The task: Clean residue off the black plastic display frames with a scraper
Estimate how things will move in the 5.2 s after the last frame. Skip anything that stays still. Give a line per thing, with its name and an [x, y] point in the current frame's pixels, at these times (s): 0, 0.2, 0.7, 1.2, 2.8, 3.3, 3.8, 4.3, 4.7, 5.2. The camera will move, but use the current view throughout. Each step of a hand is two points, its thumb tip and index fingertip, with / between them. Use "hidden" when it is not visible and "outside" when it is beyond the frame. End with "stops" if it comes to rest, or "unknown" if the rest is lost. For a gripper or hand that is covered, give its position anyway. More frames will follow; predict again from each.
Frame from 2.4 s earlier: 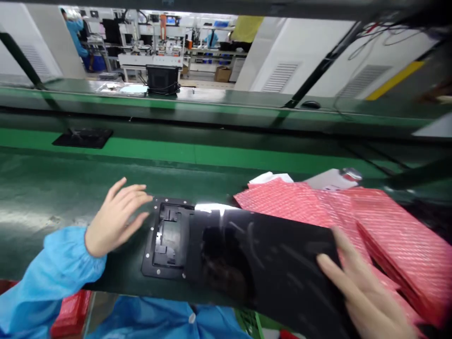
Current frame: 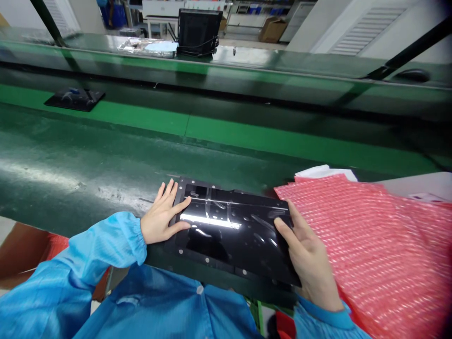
glossy black display panel: [233, 233] [234, 231] [231, 233] [236, 227] [241, 228] [237, 226] [241, 225] [230, 225] [235, 227] [236, 232]
left hand: [187, 222]/[191, 197] [187, 230]/[192, 197] [187, 211]/[191, 192] [190, 205]/[201, 184] unknown
right hand: [277, 215]/[286, 199] [276, 217]/[283, 202] [293, 216]/[282, 204] [286, 220]/[272, 200] [289, 233]/[294, 210] [287, 225]/[277, 203] [290, 226]/[273, 205] [276, 203]/[280, 193] [272, 201]/[280, 198] [250, 204]/[236, 188]

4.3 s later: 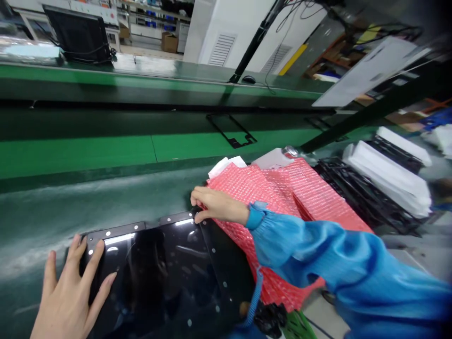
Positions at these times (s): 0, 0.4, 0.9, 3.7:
glossy black display panel: [155, 281] [173, 274] [166, 245] outside
left hand: [107, 278]/[117, 251] [114, 268]/[105, 238] [131, 320]/[105, 284] [186, 120]/[178, 101]
right hand: [197, 217]/[198, 205] [195, 213]/[199, 209] [171, 239]/[152, 227] [409, 252]/[392, 233]

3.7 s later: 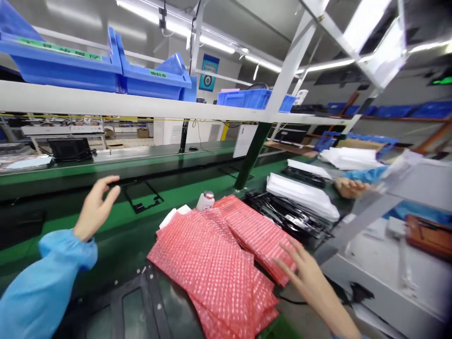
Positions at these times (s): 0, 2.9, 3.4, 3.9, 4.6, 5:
left hand: [117, 196]/[115, 186] outside/[76, 333] outside outside outside outside

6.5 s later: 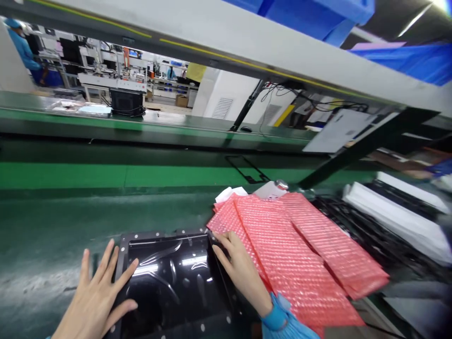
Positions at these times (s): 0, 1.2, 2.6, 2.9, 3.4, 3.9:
glossy black display panel: [173, 284] [168, 283] [170, 286] [179, 289] [139, 170] [109, 165]
left hand: [133, 296]/[139, 261] [122, 307]/[126, 264] [132, 308]/[124, 273] [129, 310]/[128, 275] [107, 172]/[108, 169] [146, 148]/[135, 146]
right hand: [215, 245]/[209, 232] [226, 297]/[222, 256] [182, 243]/[167, 232] [185, 243]/[173, 224] [244, 261]/[239, 232] unknown

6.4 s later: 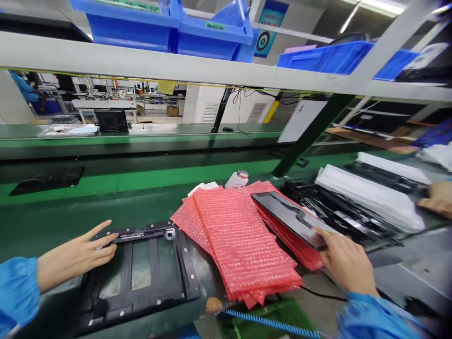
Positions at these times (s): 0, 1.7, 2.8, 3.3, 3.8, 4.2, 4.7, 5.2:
glossy black display panel: [297, 219] [145, 261] [143, 258] [140, 262] [142, 262] [141, 264] [138, 267] [130, 275]
left hand: [100, 254]/[117, 254] [97, 287]/[103, 252] [100, 280]/[105, 250] [93, 267]/[102, 246] [94, 271]/[104, 246] [103, 289]/[105, 246] [105, 276]/[108, 247] [90, 268]/[96, 243]
right hand: [321, 247]/[309, 232] [177, 241]/[185, 220] [171, 237]/[181, 221] [166, 236]/[178, 220] [165, 238]/[178, 220] [167, 240]/[178, 221] [178, 237]/[176, 228] [169, 232]/[171, 223]

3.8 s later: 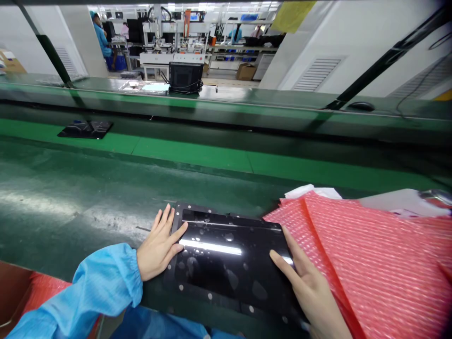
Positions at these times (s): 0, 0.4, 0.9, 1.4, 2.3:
glossy black display panel: [234, 261] [231, 260] [224, 260] [214, 263] [211, 259]
left hand: [177, 242]/[188, 222] [184, 261]/[189, 223] [186, 250]/[191, 224] [172, 236]/[178, 215] [172, 236]/[178, 211]
right hand: [273, 248]/[285, 227] [271, 249]/[283, 228] [282, 249]/[274, 234] [263, 235]/[265, 224] [251, 232]/[259, 228]

